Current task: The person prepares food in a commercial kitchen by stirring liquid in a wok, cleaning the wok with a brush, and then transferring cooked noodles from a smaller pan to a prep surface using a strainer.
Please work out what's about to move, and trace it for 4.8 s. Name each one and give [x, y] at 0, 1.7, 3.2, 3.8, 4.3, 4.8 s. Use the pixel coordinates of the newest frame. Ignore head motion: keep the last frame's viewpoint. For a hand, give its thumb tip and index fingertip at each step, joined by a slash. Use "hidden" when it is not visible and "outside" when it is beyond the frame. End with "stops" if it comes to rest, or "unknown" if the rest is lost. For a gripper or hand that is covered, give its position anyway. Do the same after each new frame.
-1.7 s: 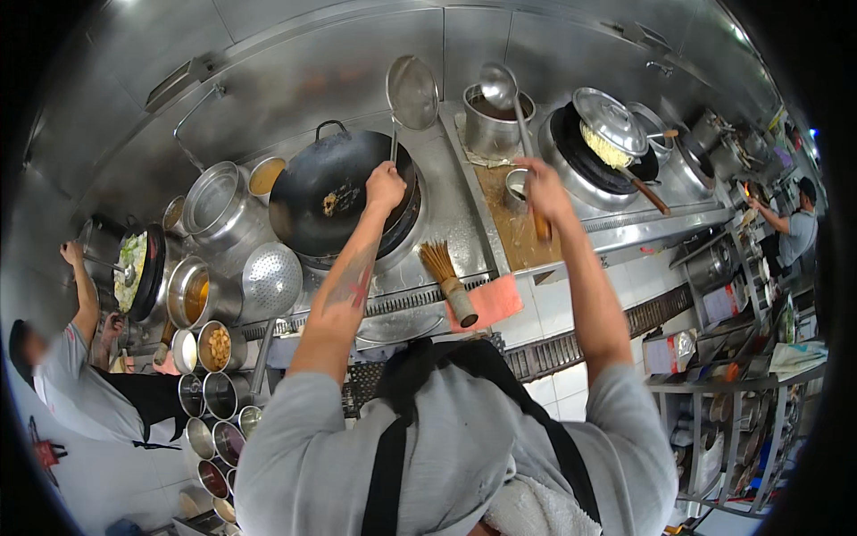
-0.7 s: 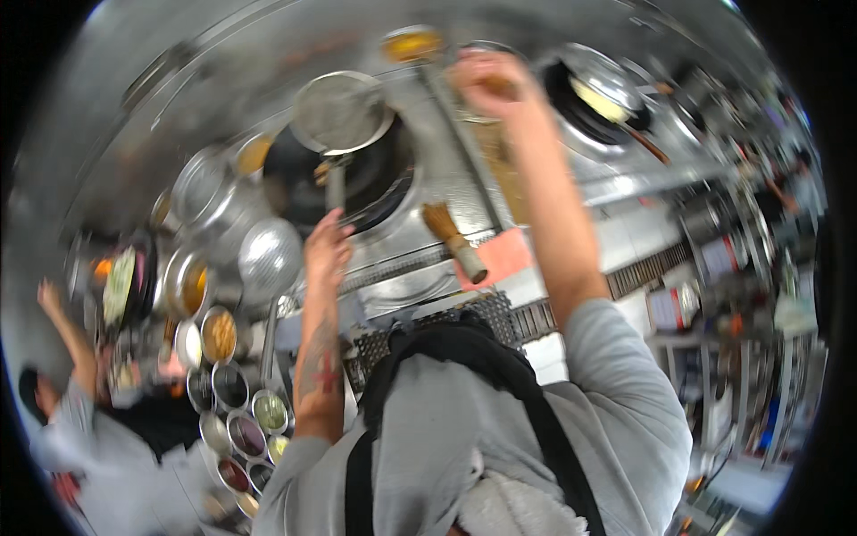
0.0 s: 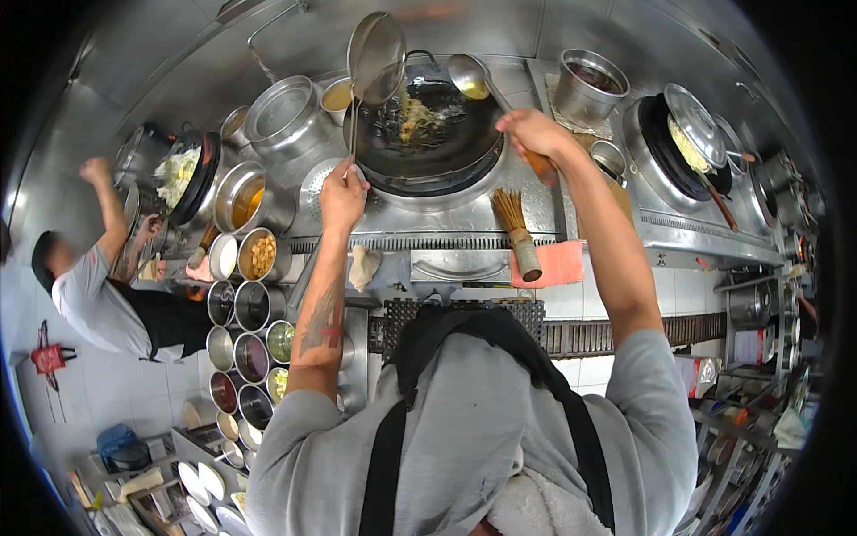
fine mesh strainer with metal handle: [376, 58] [635, 82] stops
long steel ladle: [469, 75] [592, 176] hidden hidden hidden hidden
wire strainer with wooden handle: [691, 145] [691, 145] [726, 149] [780, 381] outside outside
pile of yellow noodles: [688, 147] [688, 147] [724, 151] [778, 382] outside outside
round steel lid: [696, 125] [696, 125] [710, 70] [677, 136] hidden hidden
left hand: [354, 168]/[354, 161] [639, 180]/[657, 203] [721, 53]/[716, 45] [686, 120]/[685, 111] [745, 299]/[751, 290] [735, 387]/[746, 384]
right hand: [505, 125]/[499, 125] [624, 381]/[630, 376] [738, 207]/[731, 202] [749, 394]/[748, 389] outside outside

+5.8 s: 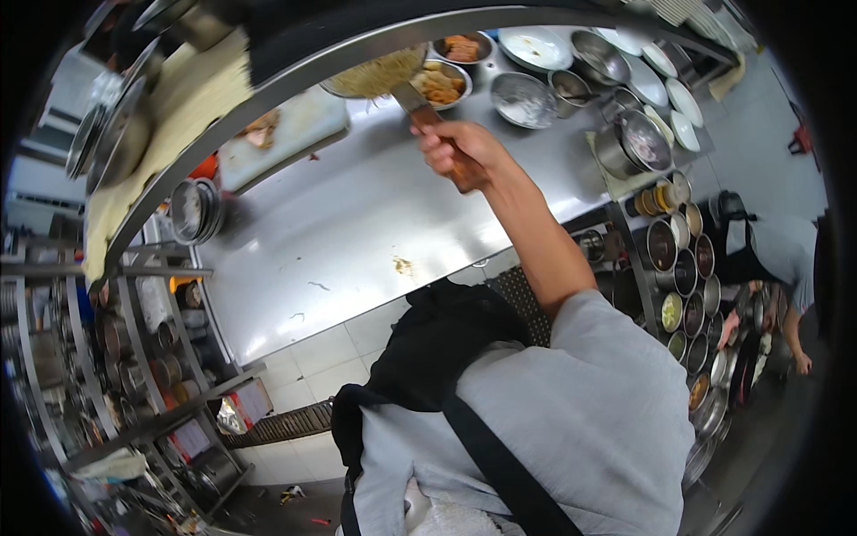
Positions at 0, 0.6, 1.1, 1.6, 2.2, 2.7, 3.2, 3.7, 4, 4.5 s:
wire strainer with wooden handle: [375, 71] [413, 90] [269, 290] [224, 400] [216, 415] [207, 324] [340, 134] [357, 94] [309, 125] [333, 127]
pile of yellow noodles: [375, 72] [418, 90] [261, 303] [233, 384] [229, 394] [218, 312] [327, 146] [347, 100] [309, 124] [305, 151]
left hand: [356, 412]/[335, 410] [348, 393]/[327, 391] [356, 375]/[338, 380] [419, 428]/[429, 433] [418, 421]/[431, 424] [379, 418]/[384, 423] [303, 302]/[292, 299] [327, 197]/[312, 185] [338, 185]/[311, 172] [338, 150]/[264, 144]
right hand: [429, 132]/[423, 131] [487, 190]/[476, 186] [424, 293]/[408, 295] [363, 325]/[354, 332] [345, 334]/[339, 341] [363, 302]/[351, 306] [459, 213]/[443, 206] [454, 175]/[435, 168] [404, 216]/[395, 203] [399, 225]/[399, 197]

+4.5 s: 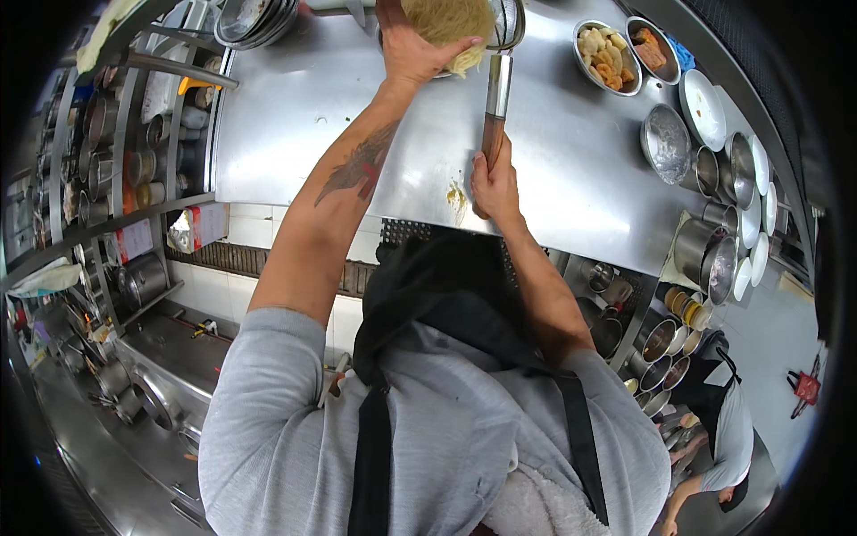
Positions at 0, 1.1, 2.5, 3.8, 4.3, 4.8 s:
fine mesh strainer with metal handle: [338, 534] [338, 534] [338, 534] outside outside outside
long steel ladle: hidden hidden [382, 505] [399, 502] outside outside
wire strainer with wooden handle: [498, 20] [258, 143] [271, 512] [287, 521] stops
pile of yellow noodles: [450, 21] [379, 91] hidden hidden hidden hidden
left hand: [479, 44]/outside [345, 177]/[319, 169] [390, 443]/[395, 436] [346, 526]/[347, 509] outside [489, 524]/[482, 520]
right hand: [479, 157]/[496, 130] [457, 268]/[448, 231] [264, 468]/[251, 464] [398, 428]/[386, 420] [353, 511]/[346, 515] outside

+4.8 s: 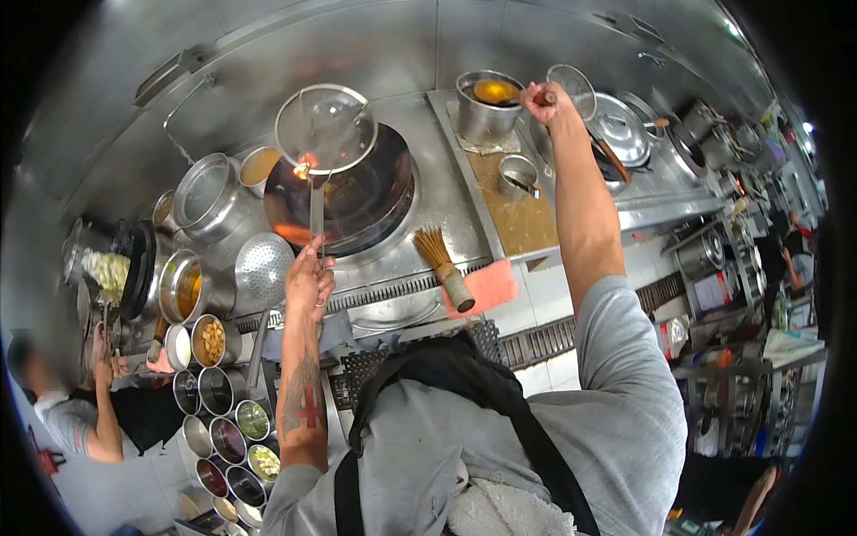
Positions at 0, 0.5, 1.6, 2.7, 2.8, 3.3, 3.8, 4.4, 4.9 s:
fine mesh strainer with metal handle: [325, 129] [345, 153] [333, 149] [307, 145] [311, 145] [338, 140] [335, 162] [279, 157] [319, 148]
long steel ladle: [494, 91] [384, 100] [478, 79] [484, 99] [484, 98] [468, 69] [357, 141] [483, 96] [464, 70]
left hand: [312, 246]/[322, 237] [323, 252]/[332, 245] [323, 254]/[329, 246] [305, 258]/[310, 249] [309, 258]/[314, 248] [325, 240]/[332, 232] [315, 251]/[323, 247] [293, 267]/[299, 260] [320, 247]/[328, 242]
right hand: [532, 88]/[529, 84] [464, 132]/[463, 123] [521, 75]/[525, 75] [512, 102]/[514, 109] [509, 94]/[509, 95] [519, 73]/[520, 72] [429, 194]/[423, 185] [504, 88]/[502, 91] [526, 70]/[527, 68]

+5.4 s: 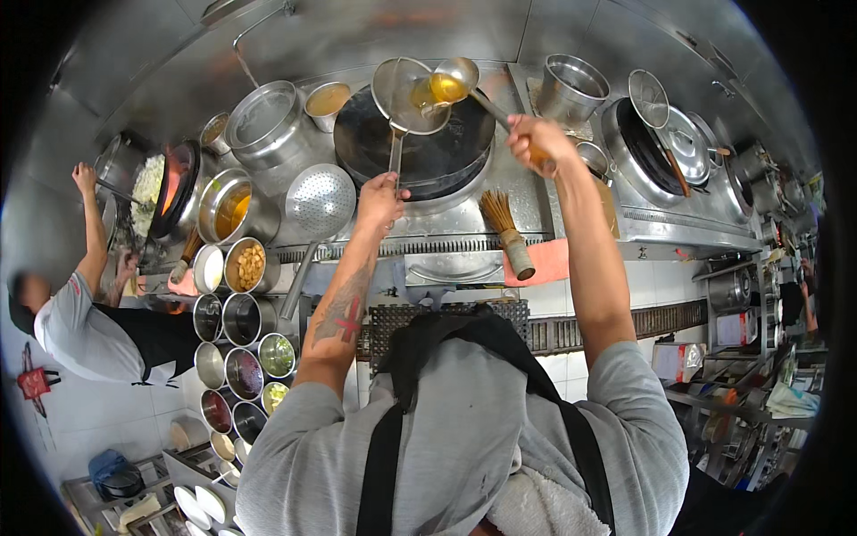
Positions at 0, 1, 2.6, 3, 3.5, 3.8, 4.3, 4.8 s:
fine mesh strainer with metal handle: [410, 95] [417, 93] [390, 92] [419, 81] [406, 97] [388, 77] [395, 84] [413, 66]
long steel ladle: [454, 79] [570, 73] [568, 81] [563, 41] [446, 73] [557, 51] [566, 84] [524, 29]
left hand: [391, 173]/[398, 175] [393, 185]/[400, 185] [375, 194]/[381, 190] [403, 173]/[410, 170] [382, 175]/[390, 176] [369, 186]/[373, 181] [376, 189]/[383, 186] [390, 158]/[398, 156]
right hand: [521, 124]/[518, 115] [622, 71]/[620, 71] [616, 72]/[612, 74] [624, 64]/[623, 58] [514, 152]/[506, 142] [585, 103]/[582, 108] [618, 73]/[617, 74] [597, 63]/[593, 55]

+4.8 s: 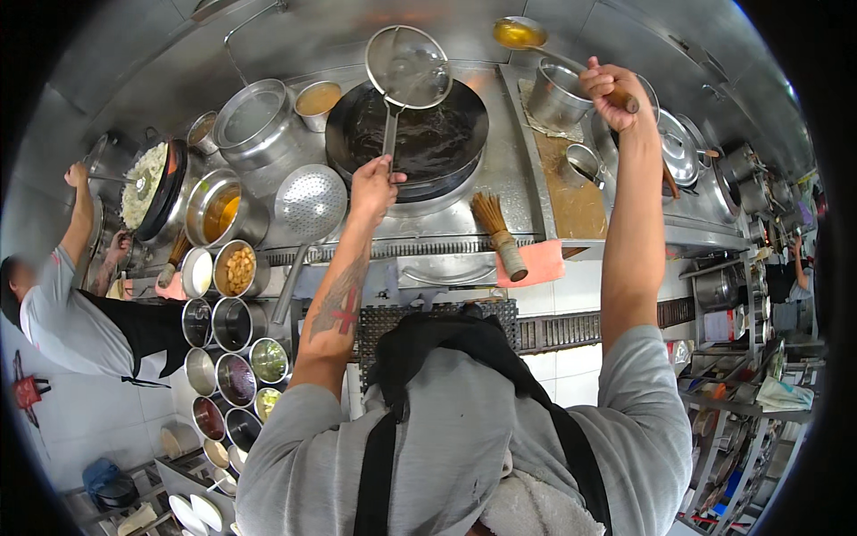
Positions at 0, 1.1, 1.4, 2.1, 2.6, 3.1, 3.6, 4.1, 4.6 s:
fine mesh strainer with metal handle: [408, 67] [555, 64] [567, 62] [567, 62] [567, 62] [567, 62] [567, 62] hidden hidden
long steel ladle: [520, 32] [494, 166] [512, 173] stops
gray cloth: [383, 276] [383, 276] [383, 276] [383, 276] [421, 312] [412, 177] [429, 185] [424, 178] [431, 198]
left hand: [385, 160]/[391, 158] [590, 115]/[593, 117] [586, 173]/[575, 165] [378, 390]/[364, 379] [422, 340]/[423, 332] [440, 187]/[428, 181] [433, 184]/[423, 182] [443, 203]/[434, 186] [442, 201]/[439, 192]
right hand: [595, 69]/[591, 61] [543, 301]/[544, 286] [560, 313]/[560, 308] [420, 291]/[422, 292] [428, 329]/[434, 338] [542, 373]/[540, 376] [534, 375]/[530, 374] [459, 433]/[457, 432] [443, 451]/[441, 451]

